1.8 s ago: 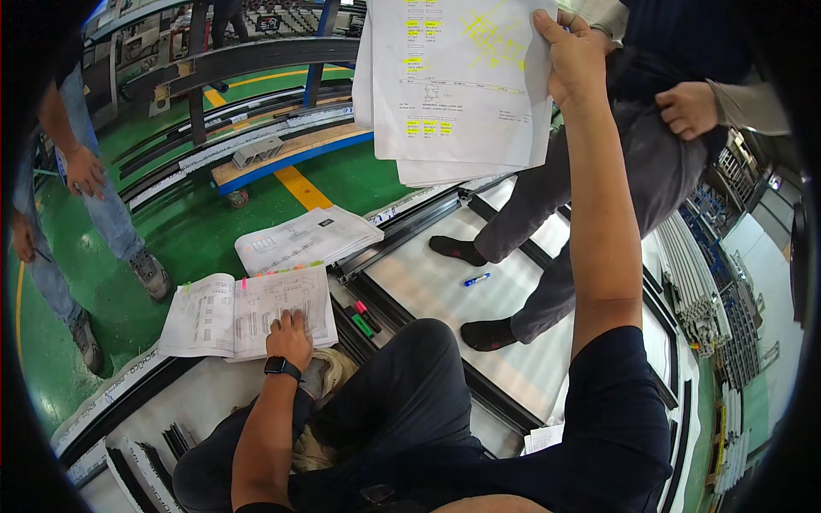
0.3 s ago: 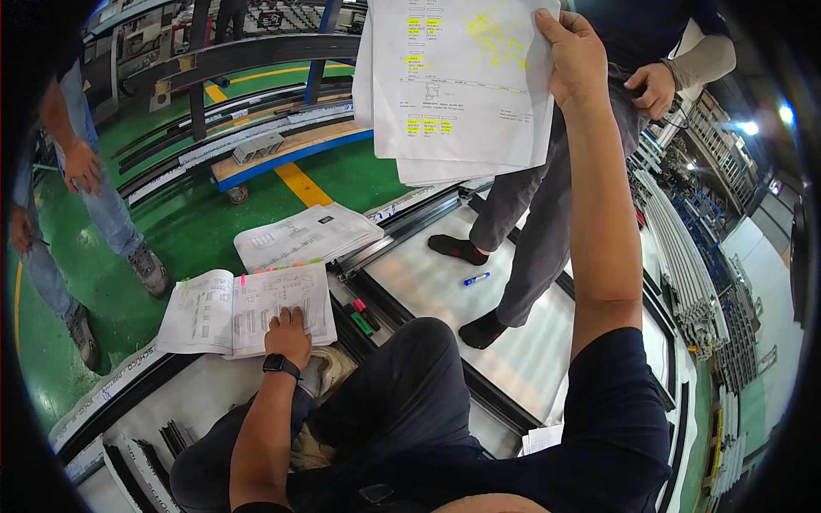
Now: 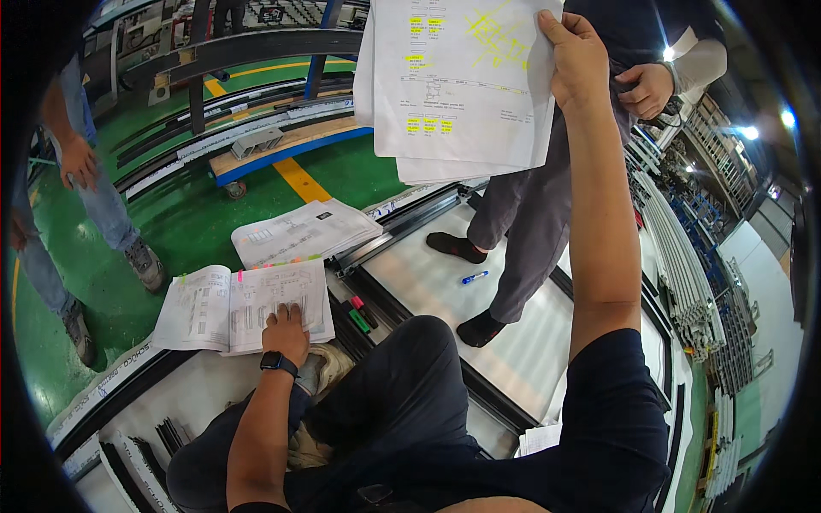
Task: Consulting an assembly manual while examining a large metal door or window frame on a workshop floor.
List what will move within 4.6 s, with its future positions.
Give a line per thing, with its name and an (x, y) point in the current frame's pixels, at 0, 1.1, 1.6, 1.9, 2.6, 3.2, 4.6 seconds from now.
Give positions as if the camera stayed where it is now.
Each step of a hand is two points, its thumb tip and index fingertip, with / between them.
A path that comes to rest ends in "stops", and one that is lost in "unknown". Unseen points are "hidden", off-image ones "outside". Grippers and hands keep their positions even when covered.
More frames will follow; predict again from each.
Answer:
stack of white papers with yellow highlights: (457, 85) (468, 129) (399, 242) (386, 264) (422, 200) stops
open assembly manual with colored sticky tabs: (241, 308) (241, 308) (241, 308) (241, 308) (241, 308) (241, 308) (252, 294)
left hand: (304, 332)/(293, 306) (302, 321)/(299, 306) (306, 334)/(300, 305) (305, 332)/(299, 306) (311, 335)/(302, 312) (317, 328)/(298, 303) (222, 313)/(197, 284)
right hand: (541, 15)/(544, 17) (518, 49)/(526, 49) (436, 214)/(440, 210) (408, 230)/(414, 217) (244, 310)/(238, 290) (249, 308)/(245, 291) (310, 285)/(306, 279)

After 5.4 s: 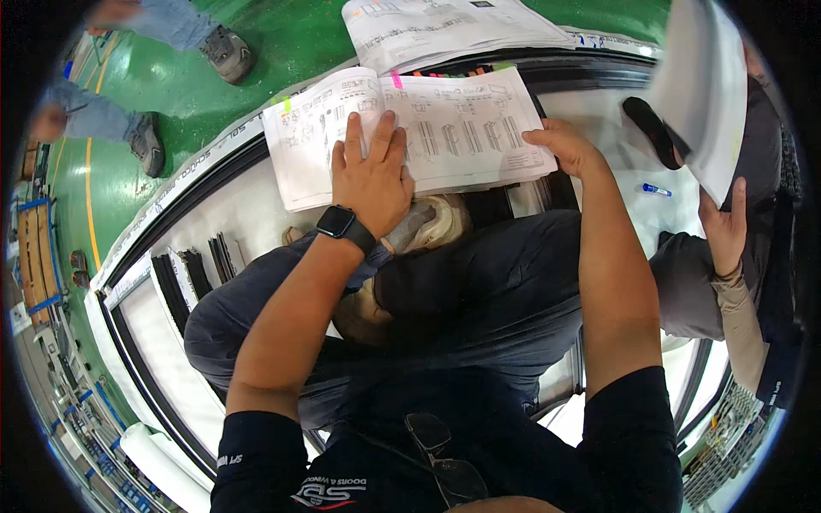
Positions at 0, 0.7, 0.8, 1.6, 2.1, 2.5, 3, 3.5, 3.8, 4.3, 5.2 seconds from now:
open assembly manual with colored sticky tabs: (408, 135) (428, 131) (432, 132) (424, 138) (416, 141) stops
left hand: (400, 169)/(402, 132) (368, 79)/(346, 73) (355, 84)/(333, 81) (344, 94)/(345, 61) (332, 99)/(354, 87) (339, 111)/(348, 98) (350, 107)/(344, 77) (350, 106)/(350, 72) stops
right hand: (523, 136)/(517, 131) (542, 156)/(539, 125) (551, 157)/(550, 122) stops

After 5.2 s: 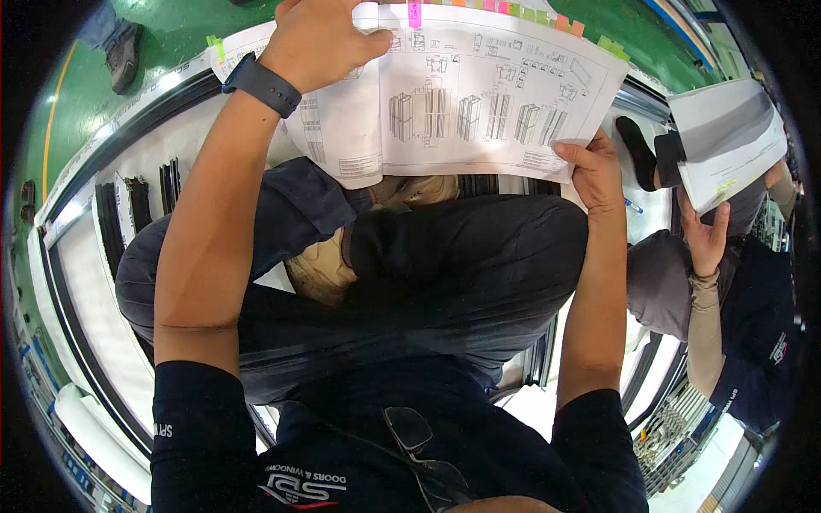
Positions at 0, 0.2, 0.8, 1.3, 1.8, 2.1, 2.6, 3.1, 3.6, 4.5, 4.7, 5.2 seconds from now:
open assembly manual with colored sticky tabs: (423, 92) (423, 92) (423, 92) (424, 91) (425, 93) (427, 93) (428, 94) (428, 95) (428, 96) (486, 100) (518, 118) (502, 121)
left hand: (387, 33)/(396, 1) (388, 34)/(395, 2) (390, 42)/(398, 2) (400, 61)/(401, 2) (418, 58)/(401, 3) (415, 58)/(402, 2) (414, 60)/(403, 4) (415, 61)/(403, 4) (413, 61)/(405, 4) (461, 30)/outside (497, 36)/(481, 10) (499, 65)/(495, 32)
right hand: (559, 146)/(564, 117) (558, 146)/(563, 116) (558, 145)/(562, 118) (557, 146)/(562, 118) (557, 146)/(561, 116) (558, 148)/(562, 118) (558, 149)/(563, 119) (558, 150)/(562, 120) (557, 151)/(561, 121) (581, 163)/(589, 129) (607, 186)/(611, 147) (600, 199)/(606, 164)

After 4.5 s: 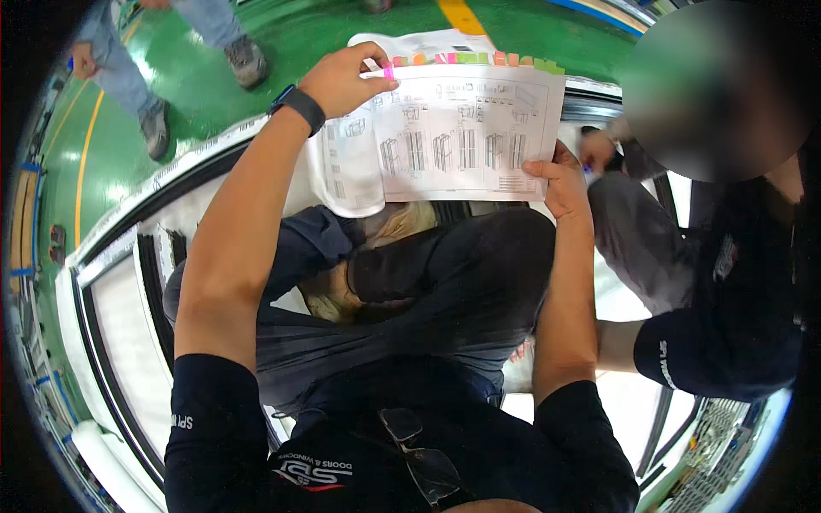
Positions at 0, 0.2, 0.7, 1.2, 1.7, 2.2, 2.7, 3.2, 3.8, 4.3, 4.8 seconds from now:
open assembly manual with colored sticky tabs: (430, 135) (452, 139) (444, 147) (442, 148) (444, 145) (442, 143) (443, 149) (441, 151) stops
left hand: (393, 87)/(379, 66) (409, 83)/(400, 69) (426, 104)/(423, 81) (456, 108)/(442, 78) (459, 107)/(448, 81) (459, 106)/(446, 78) (455, 109)/(442, 80) (458, 109)/(445, 81) (455, 107)/(444, 81) (452, 107)/(444, 78) (409, 105)/(437, 67)
right hand: (527, 163)/(528, 134) (552, 173)/(549, 140) (552, 187)/(551, 157) (539, 195)/(540, 167) (541, 192)/(538, 163) (540, 191)/(538, 162) (542, 189)/(540, 159) (542, 190)/(538, 162) (541, 190)/(542, 162) (543, 189)/(543, 162) (554, 190)/(553, 160)

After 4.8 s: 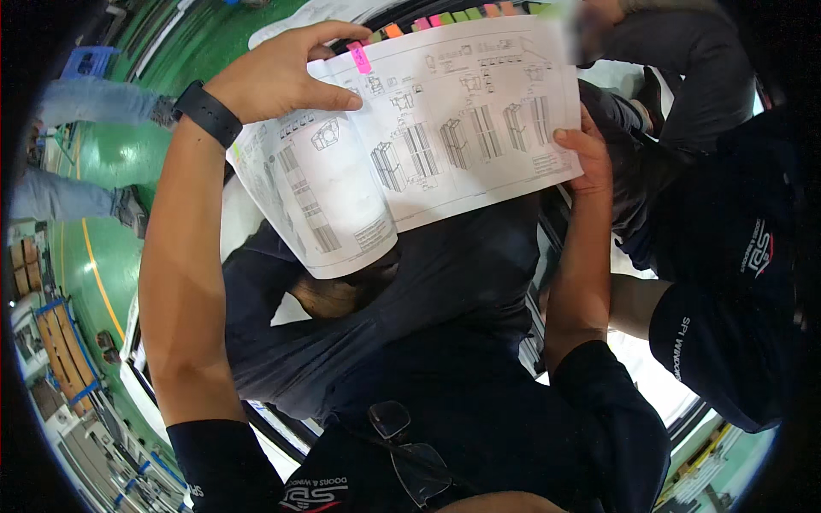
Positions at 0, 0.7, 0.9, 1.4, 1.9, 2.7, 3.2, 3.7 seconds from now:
open assembly manual with colored sticky tabs: (408, 135) (427, 138) (420, 139) (416, 132) (416, 132) (417, 131) (413, 138) (467, 136)
left hand: (351, 101)/(367, 39) (397, 98)/(391, 44) (432, 226)/(442, 159) (471, 198)/(448, 136) (479, 179)/(450, 132) (477, 176)/(448, 129) (462, 213)/(437, 150) (480, 216)/(453, 155)
right hand: (559, 133)/(549, 94) (567, 137)/(567, 99) (561, 133)/(558, 98) (561, 133)/(556, 99) (561, 133)/(555, 99) (562, 134)/(560, 99) (565, 132)/(561, 97) (576, 155)/(575, 137)

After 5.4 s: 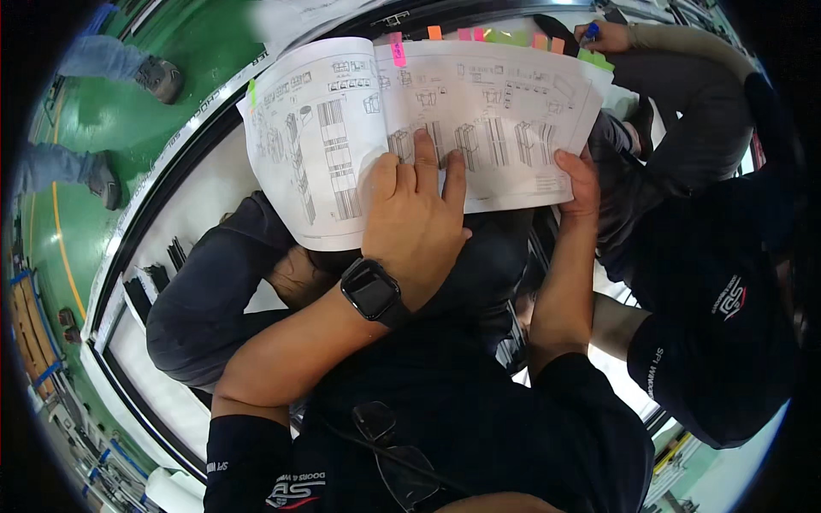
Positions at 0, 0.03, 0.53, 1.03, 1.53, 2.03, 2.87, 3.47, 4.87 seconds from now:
open assembly manual with colored sticky tabs: (416, 135) (416, 135) (415, 130) (415, 129) (419, 127) (430, 122) (425, 125) (426, 125) (423, 135)
left hand: (460, 227)/(457, 155) (461, 228)/(457, 156) (458, 225)/(455, 155) (459, 216)/(456, 150) (385, 39)/(392, 32) (408, 29)/(388, 19) (401, 51)/(379, 44) (397, 54)/(373, 54) (489, 75)/(435, 49)

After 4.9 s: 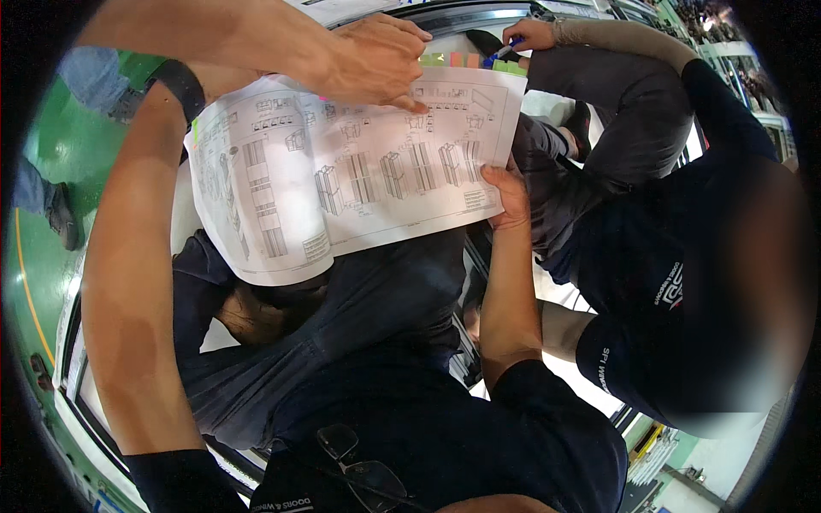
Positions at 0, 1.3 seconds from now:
left hand: (413, 103)/(361, 82) (218, 195)/(217, 192)

